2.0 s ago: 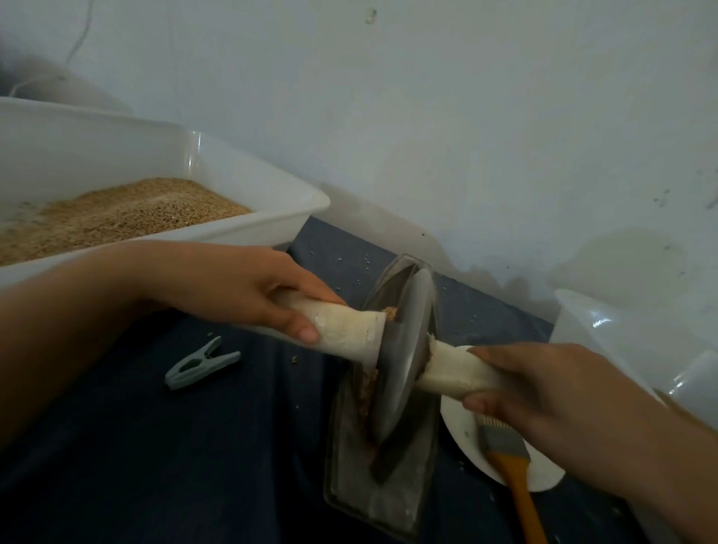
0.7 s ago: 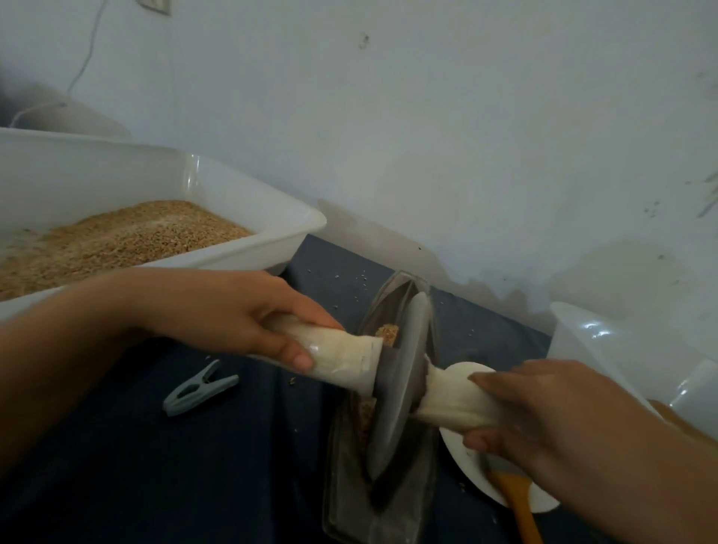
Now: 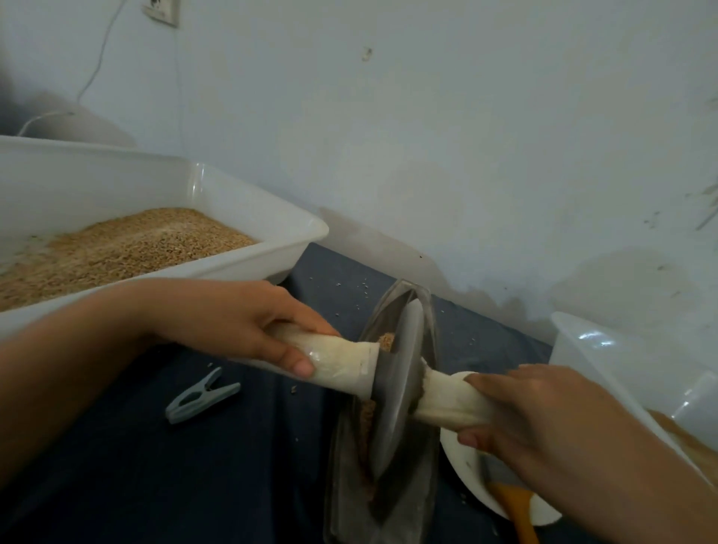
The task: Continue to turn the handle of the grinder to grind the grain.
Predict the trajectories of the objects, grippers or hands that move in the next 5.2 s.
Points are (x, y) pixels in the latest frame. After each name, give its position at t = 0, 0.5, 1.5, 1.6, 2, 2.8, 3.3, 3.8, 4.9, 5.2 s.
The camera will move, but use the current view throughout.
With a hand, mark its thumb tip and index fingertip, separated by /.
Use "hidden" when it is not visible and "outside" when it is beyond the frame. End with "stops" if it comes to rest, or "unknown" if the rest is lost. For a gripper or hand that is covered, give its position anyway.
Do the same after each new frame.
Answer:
metal grinding wheel with white handles: (397, 384) (409, 356) (405, 391) (401, 376) (406, 365) (404, 382) (413, 350) (406, 366) (402, 380) (402, 365)
left hand: (320, 373)/(360, 350) (343, 342)/(375, 306) (321, 370)/(368, 348) (331, 365)/(372, 335) (335, 354)/(372, 322) (328, 366)/(370, 338) (349, 333)/(380, 290) (340, 356)/(377, 328) (325, 363)/(369, 331) (337, 357)/(376, 320)
right hand: (440, 423)/(441, 374) (437, 378)/(435, 339) (460, 431)/(455, 392) (448, 407)/(446, 380) (438, 397)/(440, 362) (447, 423)/(454, 395) (441, 374)/(443, 328) (444, 391)/(441, 364) (441, 421)/(452, 400) (441, 387)/(440, 357)

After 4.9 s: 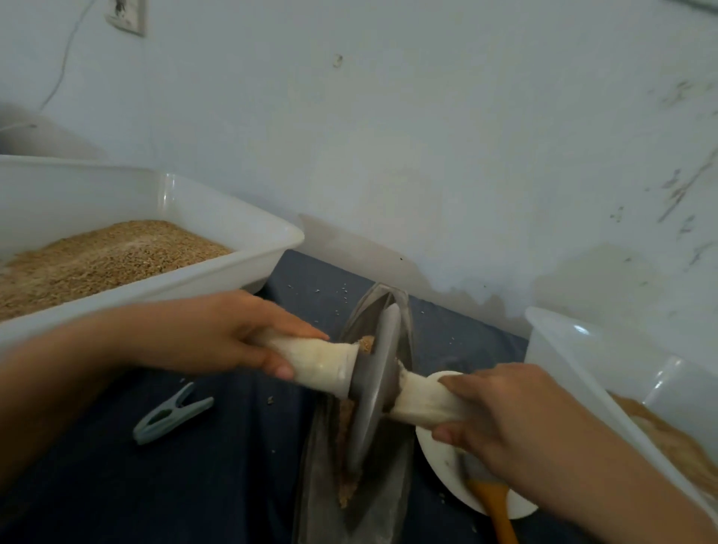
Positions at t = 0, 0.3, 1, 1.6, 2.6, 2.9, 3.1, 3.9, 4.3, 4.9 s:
metal grinding wheel with white handles: (376, 384) (377, 369) (380, 366) (372, 384) (383, 353) (373, 394) (379, 356) (382, 350) (370, 392) (372, 392)
left hand: (298, 371)/(342, 336) (311, 365)/(349, 325) (314, 365)/(355, 320) (297, 382)/(338, 343) (316, 351)/(352, 309) (289, 390)/(338, 342) (316, 363)/(350, 312) (321, 350)/(347, 312) (281, 392)/(331, 344) (288, 393)/(335, 348)
right hand: (414, 423)/(426, 400) (415, 388)/(414, 358) (417, 390)/(417, 369) (420, 409)/(423, 386) (418, 379)/(423, 345) (429, 434)/(446, 418) (419, 375)/(421, 345) (418, 373)/(423, 337) (427, 434)/(447, 421) (428, 436)/(439, 421)

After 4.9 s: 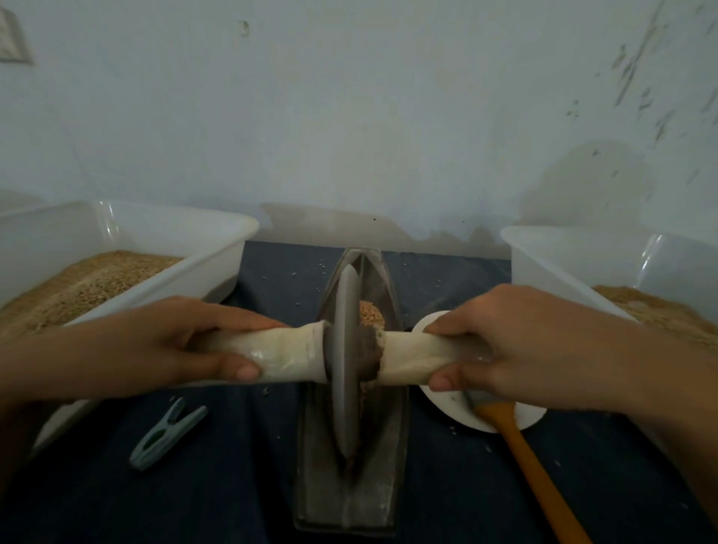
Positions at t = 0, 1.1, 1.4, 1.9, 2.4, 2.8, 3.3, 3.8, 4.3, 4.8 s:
metal grinding wheel with white handles: (349, 356) (360, 310) (350, 340) (357, 311) (346, 337) (352, 330) (356, 311) (345, 347) (347, 349) (355, 311)
left hand: (258, 382)/(302, 325) (287, 329)/(309, 281) (282, 363)/(313, 317) (292, 333)/(311, 282) (287, 362)/(314, 310) (290, 356)/(314, 299) (288, 329)/(309, 285) (281, 369)/(308, 324) (272, 373)/(307, 322) (289, 328)/(311, 281)
right hand: (414, 381)/(426, 364) (402, 318)/(400, 280) (405, 358)/(414, 338) (400, 320)/(397, 278) (401, 350)/(400, 329) (399, 347)/(406, 325) (399, 319)/(392, 275) (405, 363)/(402, 341) (406, 371)/(408, 346) (399, 323)/(396, 283)

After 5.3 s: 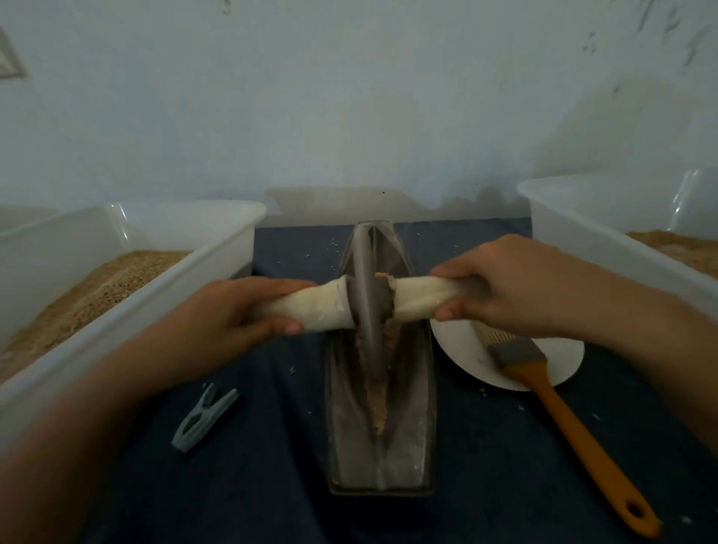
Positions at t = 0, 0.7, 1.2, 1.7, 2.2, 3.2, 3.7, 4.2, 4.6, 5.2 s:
metal grinding wheel with white handles: (368, 302) (367, 313) (366, 319) (373, 283) (366, 308) (373, 285) (370, 297) (366, 329) (373, 279) (374, 293)
left hand: (308, 327)/(329, 277) (309, 345)/(330, 290) (296, 349)/(322, 295) (308, 308)/(324, 256) (310, 336)/(329, 285) (307, 308)/(327, 260) (311, 321)/(327, 266) (281, 361)/(321, 304) (307, 306)/(323, 252) (310, 319)/(332, 271)
right hand: (421, 307)/(412, 278) (425, 320)/(420, 301) (427, 334)/(440, 314) (416, 288)/(411, 251) (421, 309)/(413, 283) (419, 295)/(414, 260) (419, 301)/(407, 270) (439, 347)/(457, 330) (419, 282)/(411, 246) (421, 298)/(414, 272)

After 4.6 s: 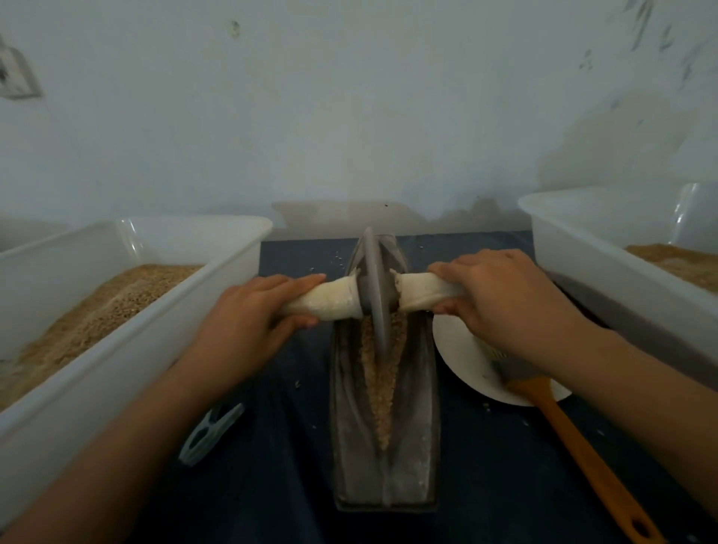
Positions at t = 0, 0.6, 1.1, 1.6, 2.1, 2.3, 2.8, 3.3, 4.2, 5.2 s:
metal grinding wheel with white handles: (377, 294) (378, 307) (371, 346) (375, 311) (374, 307) (374, 304) (374, 305) (371, 347) (373, 323) (380, 300)
left hand: (313, 320)/(328, 267) (316, 333)/(337, 287) (305, 370)/(332, 311) (314, 339)/(335, 288) (326, 337)/(335, 281) (316, 333)/(334, 282) (318, 336)/(337, 283) (289, 374)/(325, 315) (321, 354)/(339, 303) (317, 326)/(335, 276)
right hand: (422, 297)/(414, 261) (424, 313)/(418, 287) (442, 362)/(467, 336) (424, 323)/(439, 310) (425, 312)/(425, 294) (420, 308)/(421, 287) (419, 308)/(418, 290) (435, 355)/(464, 333) (424, 330)/(428, 315) (421, 305)/(418, 278)

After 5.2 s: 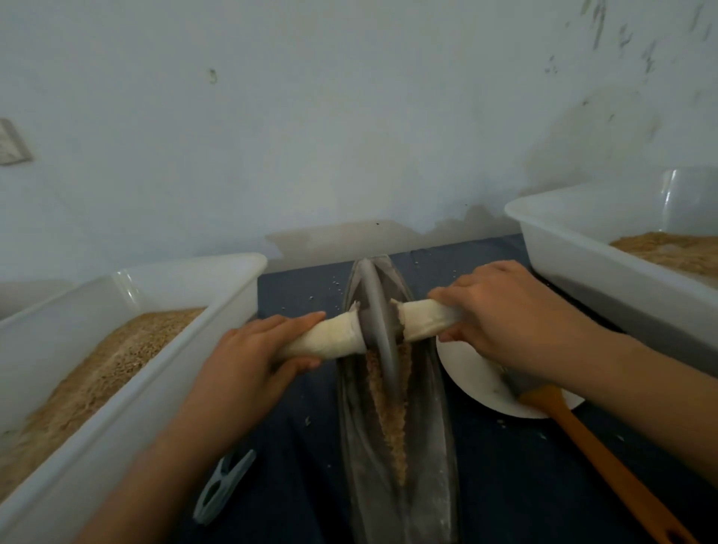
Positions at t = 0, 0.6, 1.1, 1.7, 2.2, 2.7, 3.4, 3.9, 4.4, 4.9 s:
metal grinding wheel with white handles: (380, 326) (375, 320) (369, 371) (380, 380) (378, 337) (380, 323) (381, 325) (384, 376) (379, 348) (381, 318)
left hand: (320, 361)/(333, 308) (317, 355)/(327, 305) (312, 408)/(333, 356) (304, 420)/(333, 349) (319, 371)/(334, 314) (321, 362)/(329, 305) (321, 365)/(329, 310) (305, 415)/(333, 339) (314, 384)/(335, 320) (323, 352)/(329, 294)
right hand: (422, 327)/(415, 299) (418, 317)/(407, 285) (437, 372)/(434, 346) (456, 391)/(467, 361) (428, 345)/(429, 319) (427, 326)/(415, 294) (424, 326)/(414, 296) (453, 382)/(461, 354) (438, 360)/(444, 336) (426, 319)/(413, 289)

